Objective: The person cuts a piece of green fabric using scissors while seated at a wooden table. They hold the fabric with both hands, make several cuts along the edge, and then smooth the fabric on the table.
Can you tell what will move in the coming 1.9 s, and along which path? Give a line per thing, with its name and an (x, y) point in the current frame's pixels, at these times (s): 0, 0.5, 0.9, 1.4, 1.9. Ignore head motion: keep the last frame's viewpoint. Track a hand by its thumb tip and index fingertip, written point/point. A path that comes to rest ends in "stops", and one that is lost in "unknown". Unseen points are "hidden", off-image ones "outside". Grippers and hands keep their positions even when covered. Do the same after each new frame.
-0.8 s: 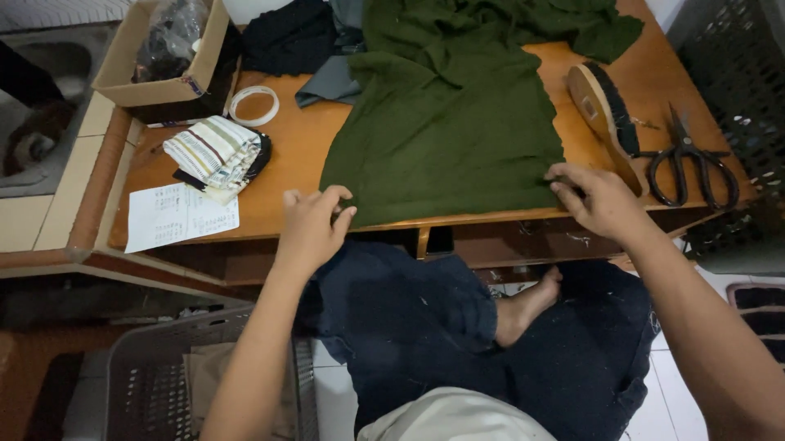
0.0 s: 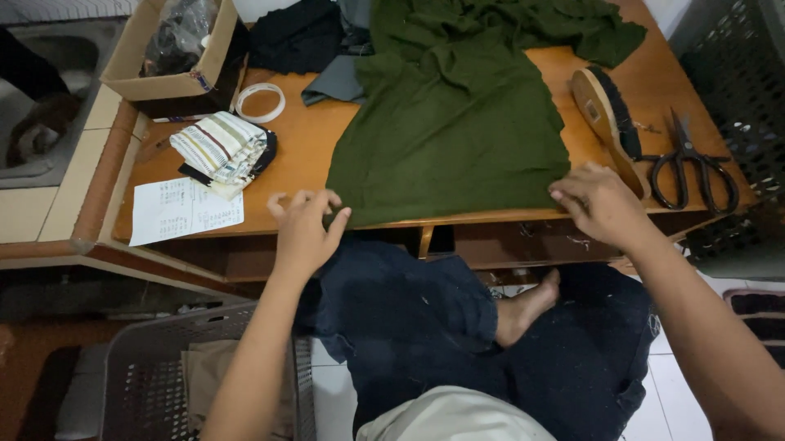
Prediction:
left hand: (344, 211)/(336, 206) (375, 225)/(370, 210) (370, 207)/(367, 193) (383, 215)/(383, 211) (382, 208)/(391, 206)
right hand: (561, 201)/(553, 192) (543, 206)/(549, 191) (547, 189)/(543, 178) (543, 200)/(542, 194) (545, 187)/(543, 190)

